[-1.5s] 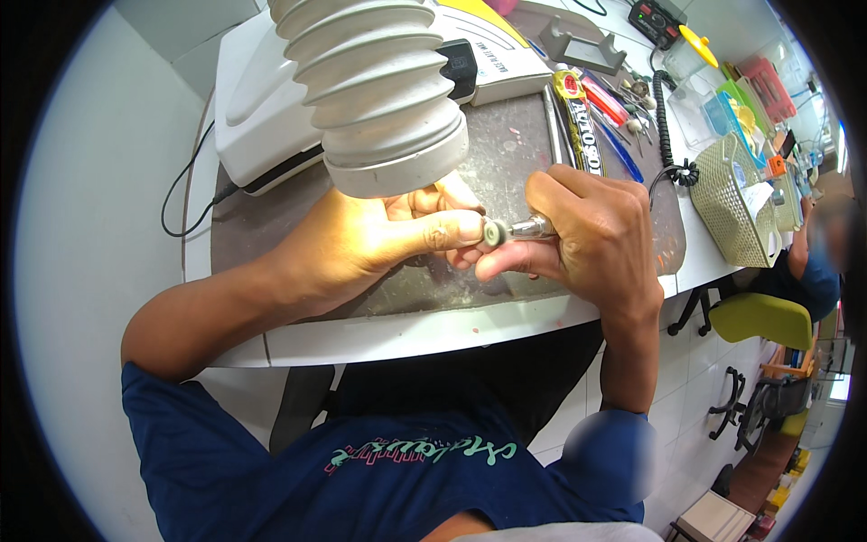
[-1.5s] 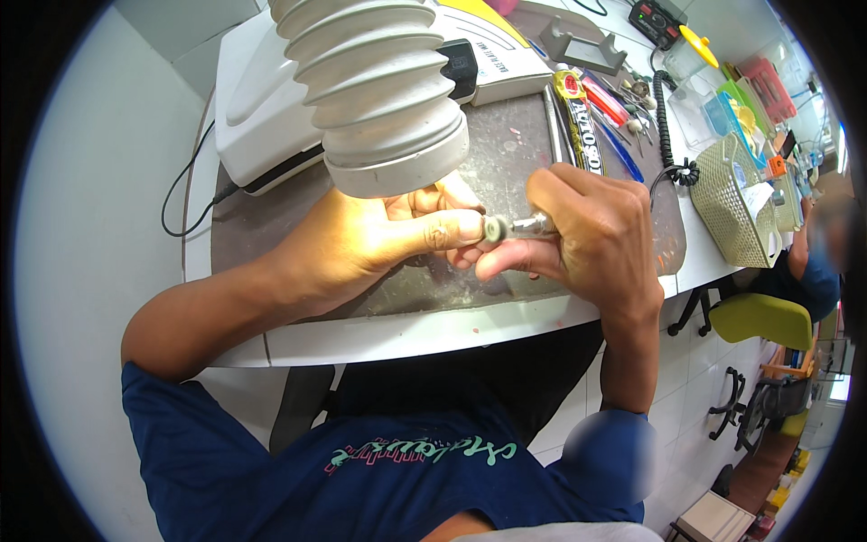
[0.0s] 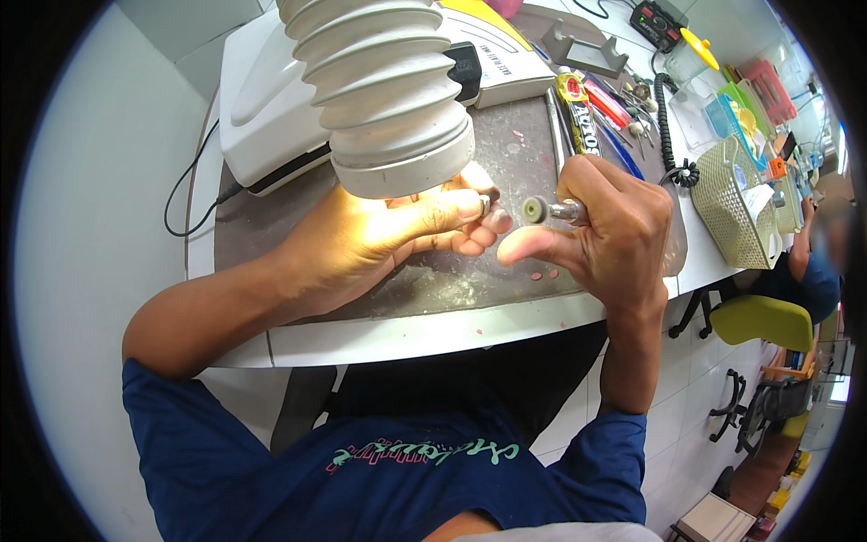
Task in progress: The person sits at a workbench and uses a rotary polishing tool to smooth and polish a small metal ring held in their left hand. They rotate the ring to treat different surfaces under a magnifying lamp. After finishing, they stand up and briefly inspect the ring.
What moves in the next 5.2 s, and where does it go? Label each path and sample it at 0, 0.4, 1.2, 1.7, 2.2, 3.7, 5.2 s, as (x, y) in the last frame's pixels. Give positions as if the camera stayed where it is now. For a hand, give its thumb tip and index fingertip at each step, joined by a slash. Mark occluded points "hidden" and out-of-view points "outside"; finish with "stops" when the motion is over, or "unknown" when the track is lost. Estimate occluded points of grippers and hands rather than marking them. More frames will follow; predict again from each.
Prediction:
small metal ring: (485, 205) (489, 212) (491, 218) (486, 203) (490, 217) (488, 230) (489, 226)
rotary polishing handpiece: (572, 211) (551, 209) (546, 208) (560, 205) (551, 207) (542, 224) (542, 218)
left hand: (467, 196)/(487, 191) (470, 214)/(476, 191) (471, 221)/(474, 212) (465, 202)/(488, 187) (473, 221)/(474, 191) (484, 231)/(484, 187) (475, 239)/(477, 188)
right hand: (492, 258)/(588, 218) (479, 259)/(569, 214) (478, 258)/(561, 216) (487, 244)/(575, 210) (479, 254)/(565, 209) (476, 266)/(564, 225) (475, 262)/(562, 220)

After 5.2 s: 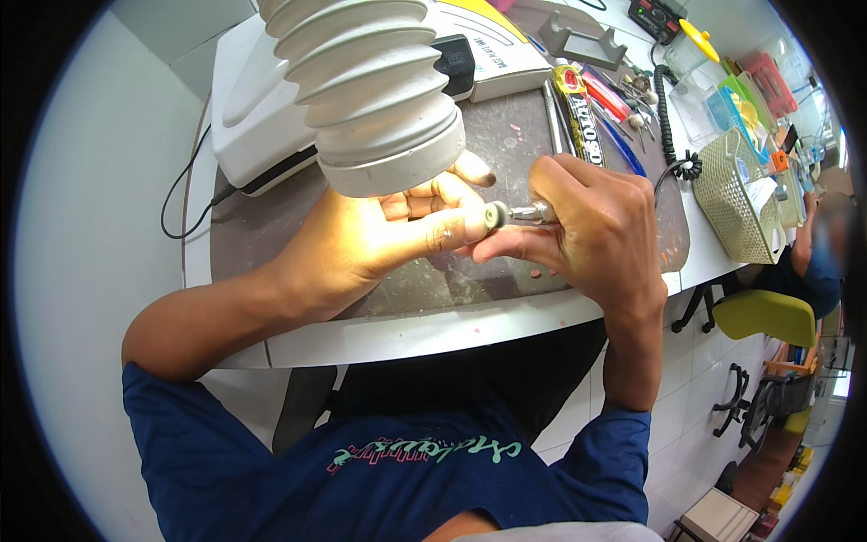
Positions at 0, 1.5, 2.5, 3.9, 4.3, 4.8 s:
small metal ring: (485, 222) (480, 200) (482, 195) (484, 198) (483, 202) (481, 191)
rotary polishing handpiece: (540, 213) (552, 204) (561, 199) (545, 198) (541, 206) (551, 196)
left hand: (471, 235)/(473, 183) (453, 199)/(479, 176) (462, 199)/(481, 179) (455, 200)/(467, 178) (460, 208)/(468, 184) (458, 188)/(474, 173)
right hand: (472, 259)/(561, 215) (476, 251)/(567, 206) (497, 217)/(572, 199) (471, 247)/(563, 205) (473, 251)/(563, 205) (481, 250)/(567, 198)

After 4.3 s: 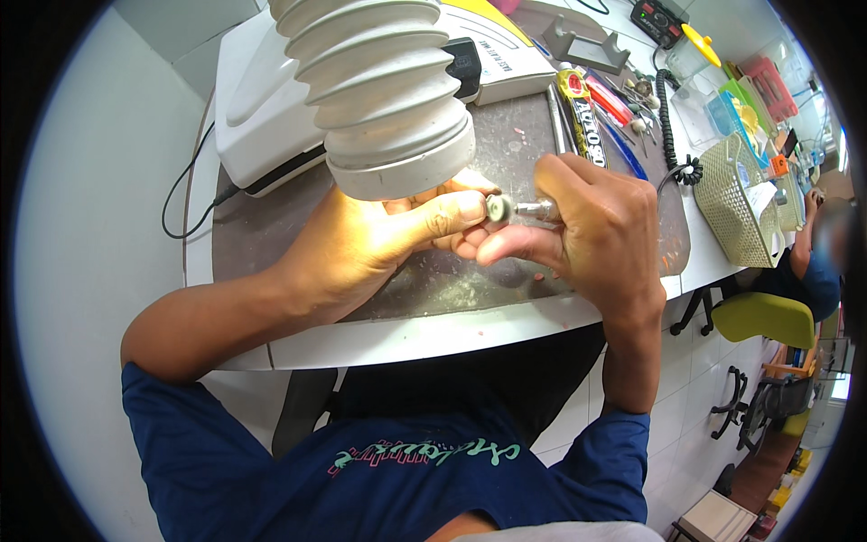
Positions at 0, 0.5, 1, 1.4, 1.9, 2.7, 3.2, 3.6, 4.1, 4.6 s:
left hand: (465, 212)/(473, 187) (464, 191)/(479, 176) (467, 198)/(481, 184) (464, 199)/(476, 187) (462, 196)/(476, 182) (466, 201)/(481, 181) (459, 195)/(475, 172) (464, 207)/(471, 185) (461, 200)/(469, 177) (465, 208)/(473, 189)

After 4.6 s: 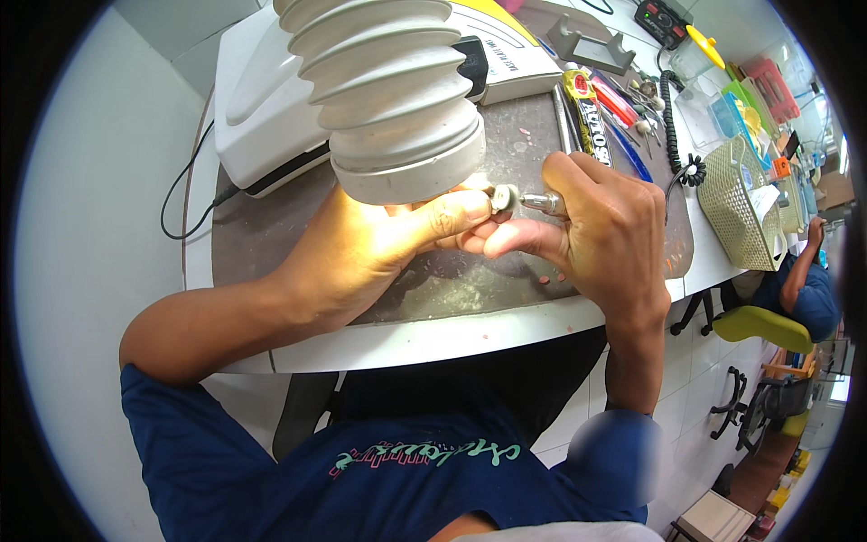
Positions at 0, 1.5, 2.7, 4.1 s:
rotary polishing handpiece: (550, 203) (566, 195) (584, 217) (554, 217)
left hand: (471, 210)/(479, 190) (461, 193)/(478, 171) (482, 213)/(499, 201) (476, 216)/(480, 205)
right hand: (480, 251)/(569, 210) (493, 238)/(580, 199) (503, 236)/(585, 215) (479, 258)/(572, 218)

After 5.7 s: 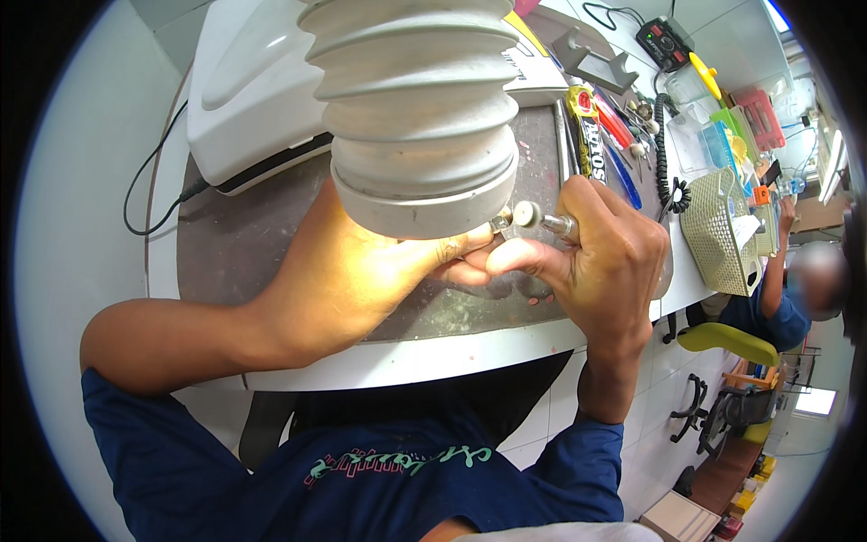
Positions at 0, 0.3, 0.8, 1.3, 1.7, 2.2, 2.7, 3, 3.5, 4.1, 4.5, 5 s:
small metal ring: (499, 224) (497, 228) (498, 224) (494, 228) (499, 220) (477, 227) (480, 236) (455, 248) (381, 272) (671, 433) outside outside
rotary polishing handpiece: (564, 228) (552, 237) (552, 233) (546, 237) (574, 224) (627, 152) (617, 164) (644, 200) (644, 200) (644, 200) hidden hidden
left hand: (479, 226)/(485, 201) (474, 229)/(475, 208) (469, 223)/(472, 201) (473, 227)/(476, 208) (475, 225)/(482, 207) (467, 213)/(478, 206) (477, 234)/(478, 217) (451, 252)/(448, 238) (421, 270)/(416, 273) (669, 436)/(672, 431) outside outside
right hand: (481, 268)/(578, 238) (475, 271)/(570, 241) (472, 267)/(568, 239) (471, 274)/(568, 237) (492, 260)/(582, 223) (626, 154)/(622, 142) (617, 155)/(623, 141) (682, 316)/(694, 302) (534, 486)/(534, 484) (488, 509)/(482, 511) (459, 511)/(444, 510) (544, 537)/(537, 533)

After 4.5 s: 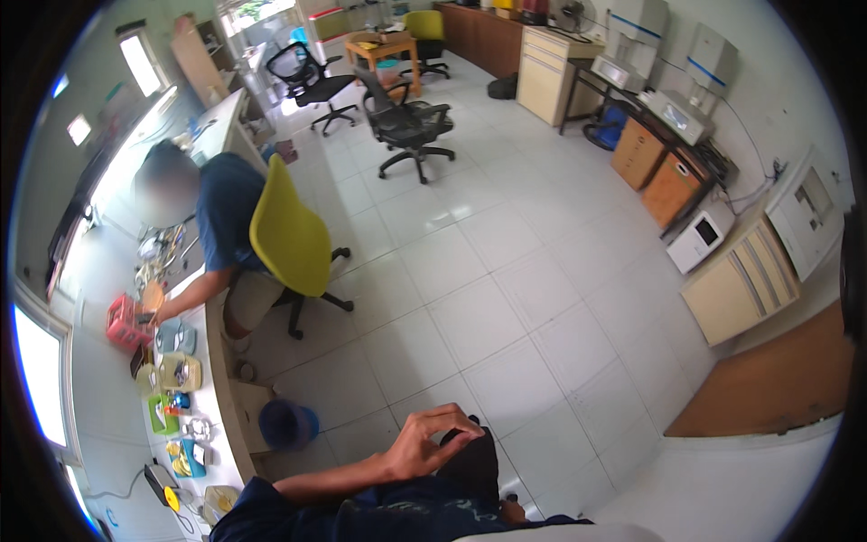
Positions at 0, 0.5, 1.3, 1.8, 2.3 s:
small metal ring: (478, 432) (571, 328) (605, 60) (565, 65) (514, 50)
left hand: (470, 436)/(476, 433) (569, 329)/(571, 323) (603, 58)/(603, 58) (564, 65)/(563, 66) (513, 48)/(512, 51)
right hand: (497, 503)/(501, 509) (544, 382)/(542, 388) (606, 337)/(603, 343) (630, 162)/(628, 161) unknown

